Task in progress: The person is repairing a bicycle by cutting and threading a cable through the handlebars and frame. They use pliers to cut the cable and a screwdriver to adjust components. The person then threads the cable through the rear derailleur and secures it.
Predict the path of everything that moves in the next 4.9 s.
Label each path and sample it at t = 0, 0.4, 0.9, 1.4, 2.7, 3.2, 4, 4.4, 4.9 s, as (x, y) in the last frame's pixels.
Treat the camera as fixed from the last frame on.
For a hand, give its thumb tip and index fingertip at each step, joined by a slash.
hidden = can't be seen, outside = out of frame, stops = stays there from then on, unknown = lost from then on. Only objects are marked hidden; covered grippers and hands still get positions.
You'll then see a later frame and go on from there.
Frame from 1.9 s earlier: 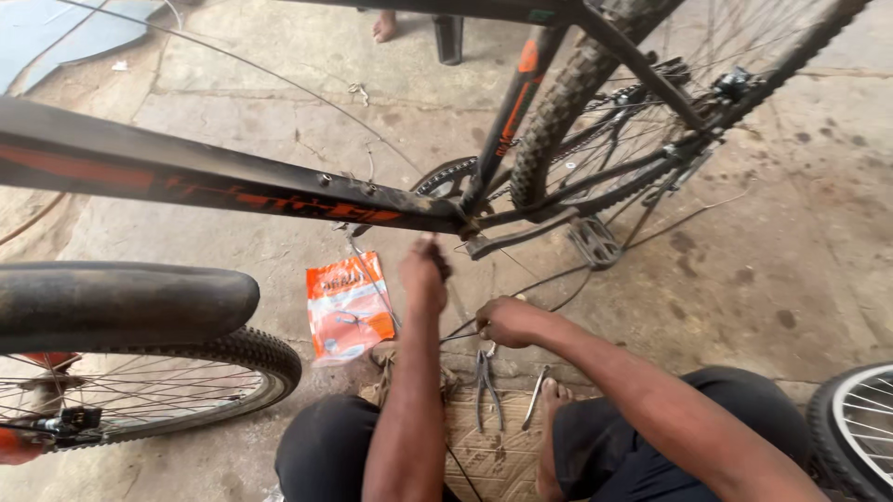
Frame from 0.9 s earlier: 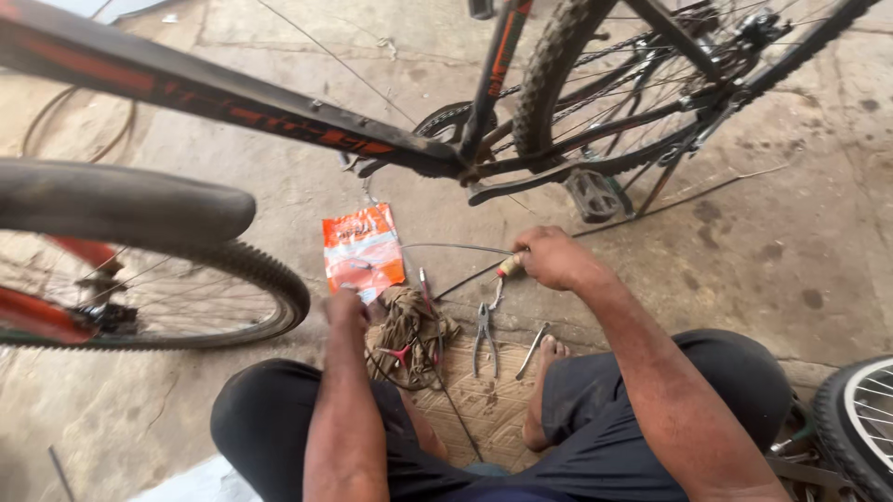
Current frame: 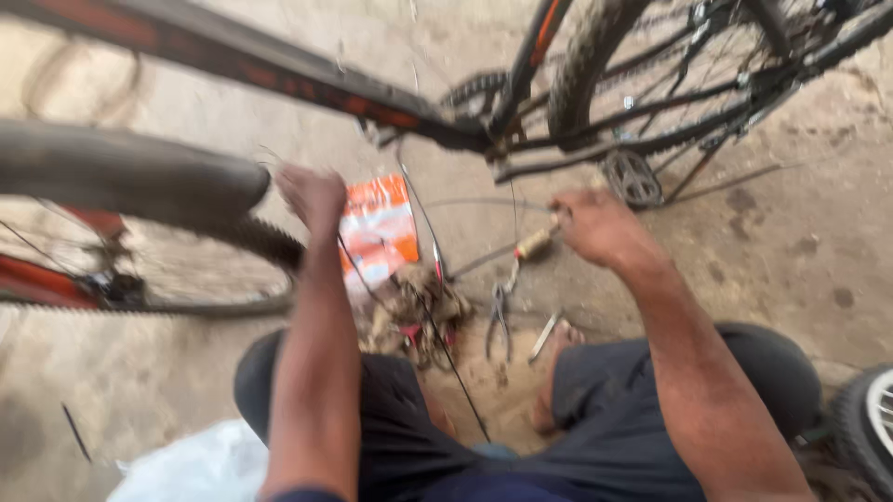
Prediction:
long black cable housing: (537, 206) (514, 203) (498, 182) (579, 168) (730, 39) (718, 17) (812, 107) (838, 36) outside
shorter black cable piece: (423, 323) (367, 264) (442, 310) stops
left hand: (325, 164)/(284, 164) (263, 87)/(222, 75) (372, 180)/(370, 176) (398, 166)/(402, 165) outside outside outside outside outside
right hand: (558, 217)/(552, 205) (531, 214)/(528, 204) (519, 190)/(511, 172) (627, 175)/(614, 165) (715, 69)/(721, 51) (710, 50)/(716, 37) (706, 61)/(711, 42) outside (850, 43)/(858, 26)

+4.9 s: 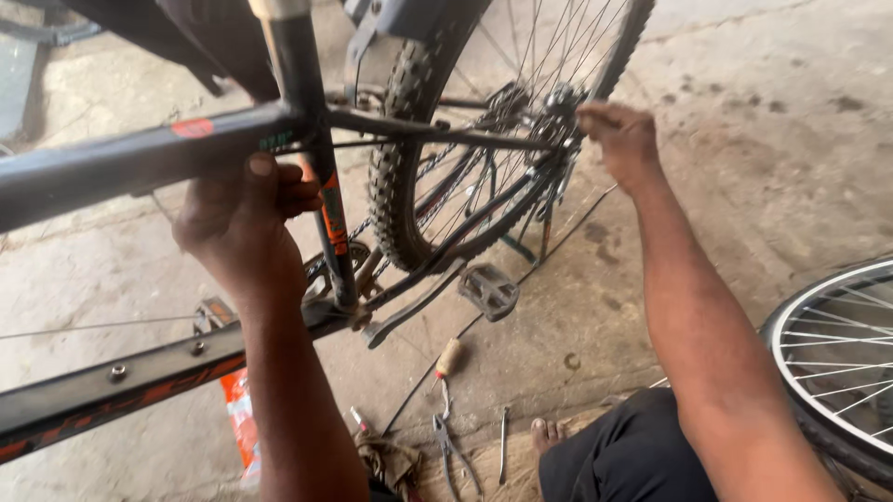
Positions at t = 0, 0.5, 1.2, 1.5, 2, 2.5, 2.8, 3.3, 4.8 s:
long black cable housing: (516, 109) (507, 90) (519, 157) (640, 203) (355, 57) (112, 247) (27, 284) outside (286, 197)
left hand: (256, 150)/(257, 133) (257, 152)/(263, 141) (263, 174)/(277, 185) (297, 176)/(310, 198) (547, 273)/(530, 254) (266, 220)/(235, 233) (180, 212)/(158, 224) (153, 233)/(140, 224) (232, 213)/(208, 213)
right hand: (584, 122)/(582, 109) (589, 111)/(585, 100) (657, 169)/(659, 170) (742, 98)/(728, 112) (552, 267)/(541, 262) (580, 197)/(575, 180) (521, 106)/(510, 107) (418, 41)/(398, 30) (564, 153)/(561, 153)

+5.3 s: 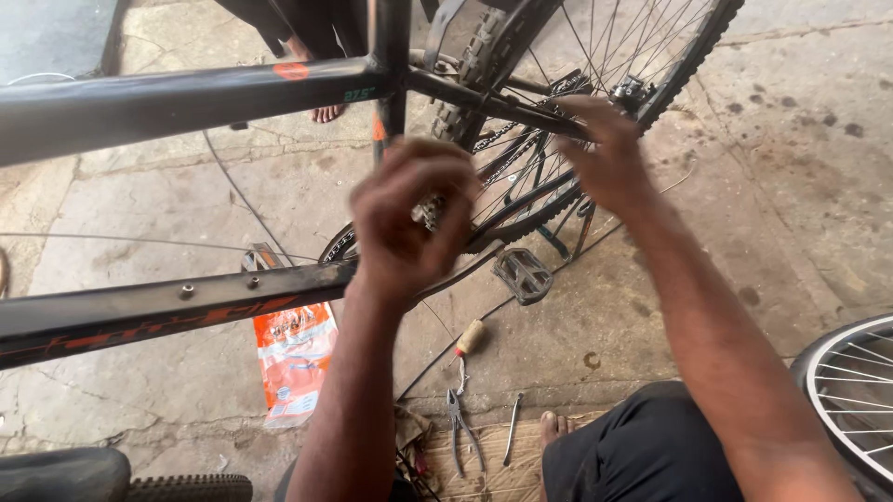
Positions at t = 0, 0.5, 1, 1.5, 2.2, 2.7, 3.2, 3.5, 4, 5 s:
long black cable housing: (488, 98) (481, 89) (551, 75) (491, 97) (488, 104) (496, 114) (478, 119) (491, 126) (484, 104) (482, 102)
left hand: (469, 173)/(471, 174) (483, 148)/(478, 142) (382, 104)/(381, 106) (308, 127)/(305, 135) (261, 140)/(258, 125) (286, 136)/(323, 130) (289, 124)/(322, 130) (306, 122)/(334, 125) (293, 124)/(321, 126) (249, 152)/(220, 134)
right hand: (569, 142)/(567, 114) (557, 129)/(561, 128) (640, 173)/(634, 165) (574, 132)/(577, 134) (592, 140)/(596, 110) (559, 145)/(547, 121) (559, 135)/(550, 114) stops

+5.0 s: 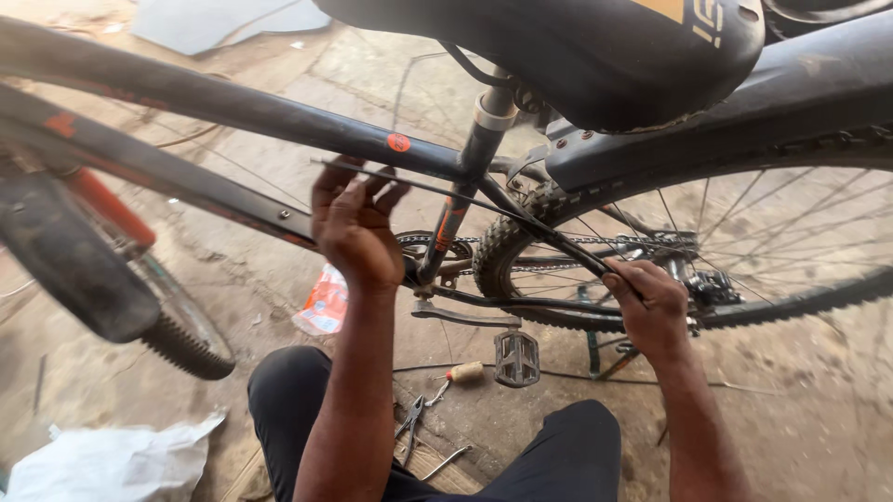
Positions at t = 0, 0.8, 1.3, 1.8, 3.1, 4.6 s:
left hand: (340, 179)/(336, 156) (354, 158)/(353, 160) (387, 180)/(376, 153) (392, 176)/(374, 151) (394, 171)/(391, 158) (369, 166)/(373, 156)

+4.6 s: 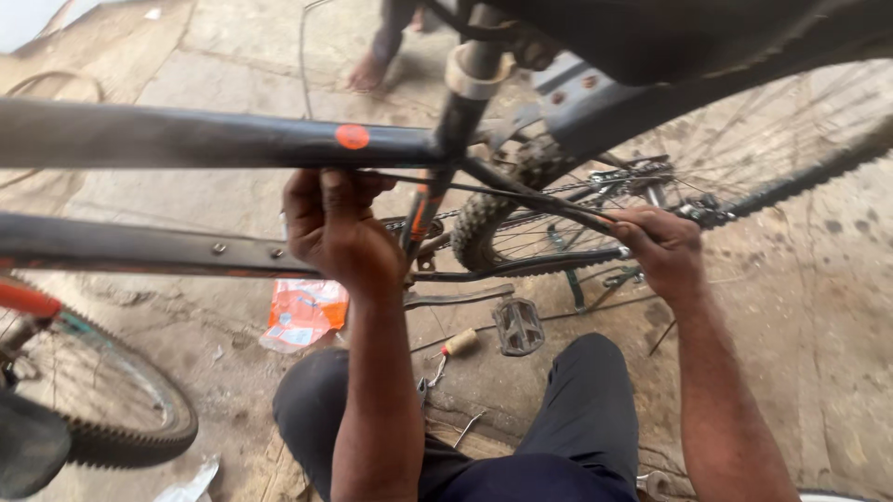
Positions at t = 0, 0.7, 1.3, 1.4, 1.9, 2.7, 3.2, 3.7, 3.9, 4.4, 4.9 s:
long black cable housing: (551, 201) (571, 212) (613, 213) (615, 213) (600, 212) (587, 209) (584, 208) (594, 213) stops
left hand: (324, 171)/(325, 157) (304, 171)/(312, 151) (301, 170)/(300, 150) (302, 169)/(300, 148) (302, 170)/(303, 148) (299, 177)/(302, 156) (354, 189)/(350, 177) (363, 184)/(356, 176) (364, 182)/(358, 173) stops
right hand: (615, 226)/(611, 214) (669, 261)/(670, 249) (724, 229)/(723, 226) (719, 226)/(719, 218) (706, 222)/(710, 212) (692, 228)/(699, 221) (711, 225)/(717, 214) stops

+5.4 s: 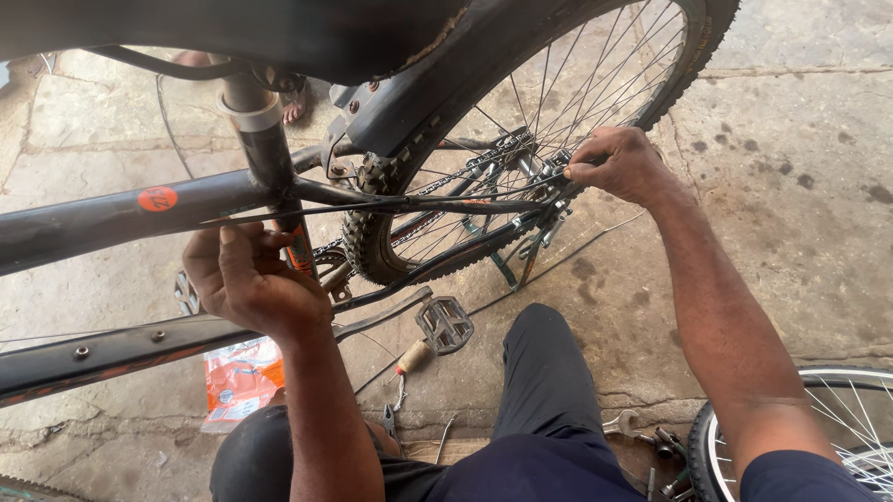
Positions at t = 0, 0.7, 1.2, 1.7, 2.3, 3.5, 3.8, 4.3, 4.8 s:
long black cable housing: (460, 198) (460, 198) (459, 196) (479, 202) (480, 231) (438, 224) (447, 230) (458, 231) (460, 230)
metal pliers: (389, 418) (389, 418) hidden hidden hidden hidden (449, 398) (582, 376) (566, 321)
left hand: (221, 231)/(222, 225) (222, 229)/(222, 223) (568, 253)/(579, 229) (590, 248)/(586, 243) (565, 264)/(556, 261) (531, 281)/(530, 282) (538, 281)/(533, 289) (552, 267)/(546, 275) (550, 260)/(544, 265)
right hand: (574, 170)/(575, 169) (574, 173)/(575, 172) (606, 230)/(613, 224) (594, 242)/(599, 237) (568, 317)/(569, 317) (389, 397)/(397, 396) (446, 416)/(451, 399) (548, 335)/(548, 308) (516, 325)/(508, 304)

